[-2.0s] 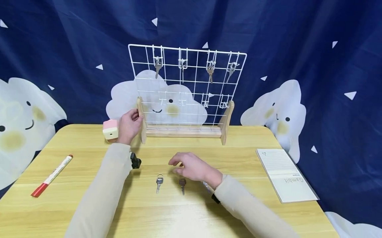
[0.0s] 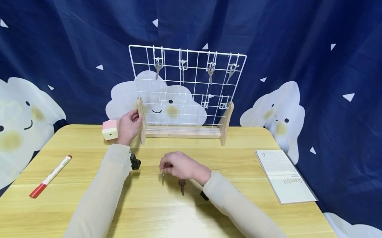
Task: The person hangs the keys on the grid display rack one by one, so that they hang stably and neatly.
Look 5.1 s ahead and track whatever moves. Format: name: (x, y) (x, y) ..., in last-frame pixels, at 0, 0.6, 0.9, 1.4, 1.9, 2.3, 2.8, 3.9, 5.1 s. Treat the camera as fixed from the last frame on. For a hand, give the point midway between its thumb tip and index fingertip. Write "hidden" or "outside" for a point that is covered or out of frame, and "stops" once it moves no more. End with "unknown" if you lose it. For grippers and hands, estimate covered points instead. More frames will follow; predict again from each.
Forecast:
silver key with ring: (163, 177) (166, 159) (166, 145) (166, 134) (166, 122) (164, 116) (163, 113) (162, 109) (162, 109)
right hand: (160, 172) (165, 153) (166, 141) (166, 128) (165, 116) (163, 110) (162, 104) (171, 114) (184, 167)

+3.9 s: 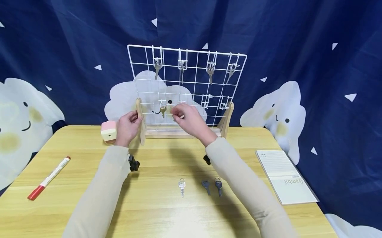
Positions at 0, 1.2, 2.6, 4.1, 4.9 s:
silver key with ring: (182, 187) (182, 187) (182, 186) (186, 169) (185, 155)
right hand: (171, 115) (184, 169) (183, 180) (186, 165) (184, 149)

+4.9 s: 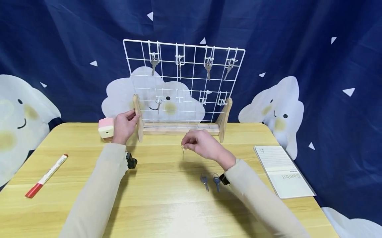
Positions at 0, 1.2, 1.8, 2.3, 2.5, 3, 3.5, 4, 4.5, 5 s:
silver key with ring: (183, 151) (180, 121) (179, 110) (180, 109) stops
right hand: (182, 146) (179, 113) (178, 102) (180, 102) (181, 101) (187, 119) (197, 150) (202, 173) (201, 177) (201, 179)

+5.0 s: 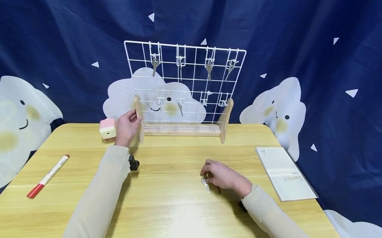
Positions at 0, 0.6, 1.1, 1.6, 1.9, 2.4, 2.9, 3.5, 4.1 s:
round-headed metal key with ring: (205, 184) (208, 182) (204, 173) (204, 162) (205, 154) (204, 139) (204, 127) (207, 116) (207, 110)
right hand: (202, 180) (202, 177) (203, 168) (204, 158) (205, 149) (204, 133) (205, 122) (208, 111) (208, 104)

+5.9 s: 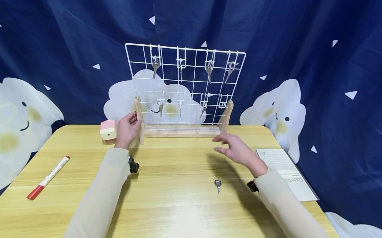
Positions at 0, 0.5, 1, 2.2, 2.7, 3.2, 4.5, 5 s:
dark metal key with ring: (218, 185) (218, 185) (218, 185) (220, 185) (218, 176) (219, 165) (224, 132) (226, 120)
right hand: (213, 145) (218, 167) (215, 179) (217, 178) (219, 169) (220, 161) (224, 125) (227, 112)

